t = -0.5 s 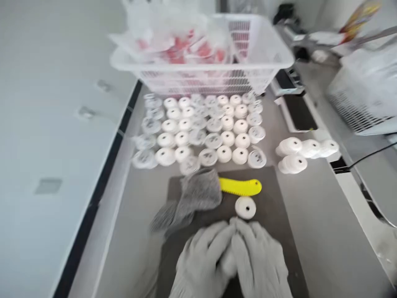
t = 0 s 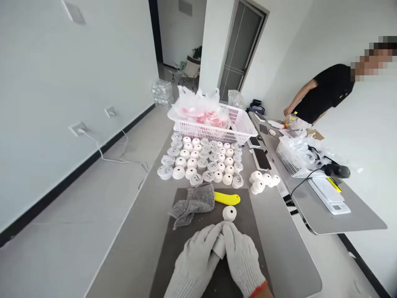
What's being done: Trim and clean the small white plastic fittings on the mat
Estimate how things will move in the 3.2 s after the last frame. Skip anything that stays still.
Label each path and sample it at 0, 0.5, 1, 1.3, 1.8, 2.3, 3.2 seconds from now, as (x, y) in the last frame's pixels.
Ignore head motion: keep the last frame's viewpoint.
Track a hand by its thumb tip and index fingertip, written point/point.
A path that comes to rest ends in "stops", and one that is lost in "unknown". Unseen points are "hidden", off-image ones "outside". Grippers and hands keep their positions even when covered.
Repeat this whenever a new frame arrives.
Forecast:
left hand: (209, 249)/(219, 228) (210, 252)/(220, 232) (219, 251)/(223, 232) (211, 247)/(220, 229) (222, 251)/(222, 234) (224, 252)/(225, 241) (214, 255)/(223, 233)
right hand: (232, 240)/(223, 228) (224, 232)/(222, 243) (226, 231)/(223, 243) (226, 235)/(222, 229) (233, 241)/(228, 239) (228, 248)/(228, 235) (236, 247)/(227, 232)

